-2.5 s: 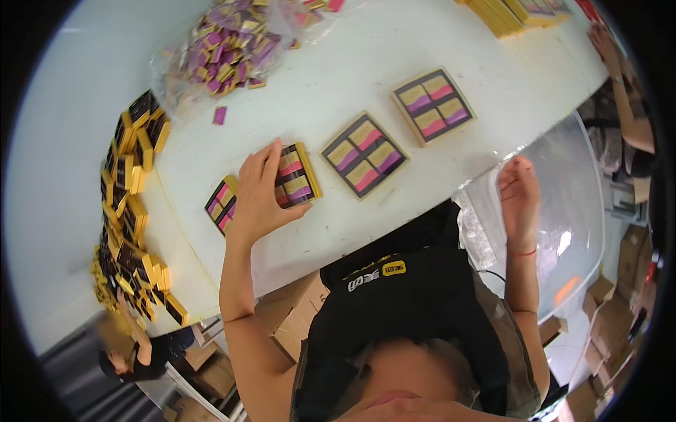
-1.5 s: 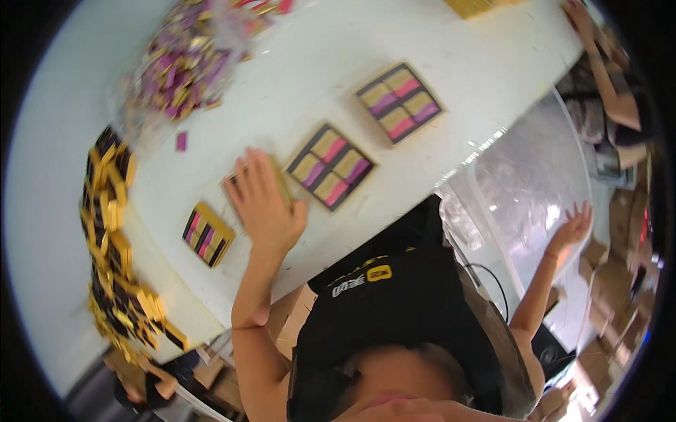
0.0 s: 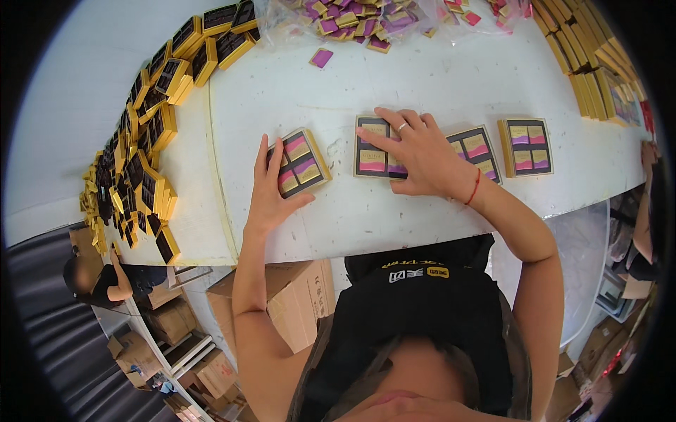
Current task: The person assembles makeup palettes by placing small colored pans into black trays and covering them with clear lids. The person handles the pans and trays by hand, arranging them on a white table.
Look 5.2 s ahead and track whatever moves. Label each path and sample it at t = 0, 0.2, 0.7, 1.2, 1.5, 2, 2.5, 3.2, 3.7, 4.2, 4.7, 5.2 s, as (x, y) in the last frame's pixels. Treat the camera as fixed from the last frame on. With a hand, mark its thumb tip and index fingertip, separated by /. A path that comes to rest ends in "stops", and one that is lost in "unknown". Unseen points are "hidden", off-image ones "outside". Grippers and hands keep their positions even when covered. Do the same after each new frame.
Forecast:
gold box filled with pink and purple pieces: (297, 164) (312, 161) (324, 170) hidden hidden hidden (474, 146) hidden hidden hidden hidden hidden
gold box filled with pink and purple pieces: (382, 147) (354, 122) (316, 166) hidden hidden hidden (467, 141) hidden hidden hidden hidden hidden
gold box filled with pink and purple pieces: (472, 158) (472, 158) (460, 167) (366, 156) (378, 149) (429, 136) (474, 142) hidden hidden hidden hidden hidden
gold box filled with pink and purple pieces: (526, 147) (526, 147) (526, 147) (526, 147) (525, 147) (528, 112) (464, 136) hidden hidden hidden hidden hidden
left hand: (309, 187)/(281, 138) (300, 169)/(277, 132) (306, 166)/(288, 134) (323, 144)/(342, 117) (355, 152)/(349, 121) (377, 121)/(401, 109) (405, 119)/(432, 103) unknown
right hand: (397, 176)/(365, 130) (368, 160)/(337, 103) (463, 200)/(420, 137) (381, 198)/(350, 118) (502, 187)/(504, 114) (520, 161)/(539, 64) (511, 179)/(506, 118) unknown

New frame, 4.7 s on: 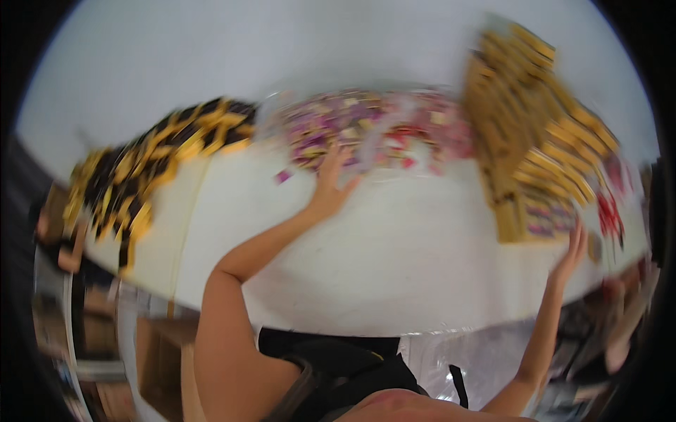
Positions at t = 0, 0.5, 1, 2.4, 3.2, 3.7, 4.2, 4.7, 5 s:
gold box with dark tray insert: hidden (142, 207) (297, 253) (365, 246) (375, 245) (381, 247) (411, 253) stops
gold box with dark tray insert: hidden hidden (134, 215) (298, 260) (303, 259) (321, 251) (358, 256) stops
gold box with dark tray insert: hidden hidden hidden (188, 217) (322, 247) stops
gold box with dark tray insert: hidden (124, 255) (124, 255) (124, 255) (135, 257) (241, 230) (266, 248) stops
small purple and gold piece: hidden hidden hidden hidden hidden hidden hidden (305, 150) (287, 159)
left hand: (360, 179)/(348, 148) (156, 214)/(136, 214) (257, 264)/(254, 236) (191, 232)/(180, 218) (146, 259)/(134, 256) (254, 262)/(245, 235) (295, 274)/(289, 230) (311, 150)/(301, 145) (289, 162)/(284, 159)
right hand: (578, 235)/(579, 219) (436, 262)/(432, 257) (298, 281)/(295, 237) (332, 286)/(323, 253) (339, 284)/(331, 250) (347, 279)/(342, 247) (375, 283)/(376, 248) (329, 156)/(329, 153) (322, 172)/(321, 168)

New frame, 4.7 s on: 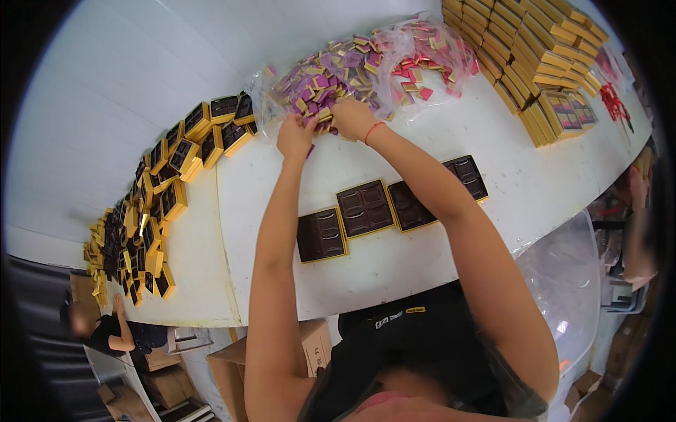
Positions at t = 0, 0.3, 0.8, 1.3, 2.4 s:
small purple and gold piece: (307, 122) (297, 137) (293, 221) (287, 228) (308, 239)
small purple and gold piece: (335, 116) (338, 128) (333, 211) (323, 242) (335, 250)
left hand: (313, 120)/(300, 119) (299, 139)/(293, 138) (298, 223)/(291, 224) (292, 232)/(286, 215) (300, 206)/(296, 194)
right hand: (336, 118)/(335, 115) (338, 136)/(335, 131) (338, 214)/(331, 201) (338, 243)/(320, 239) (337, 213)/(327, 199)

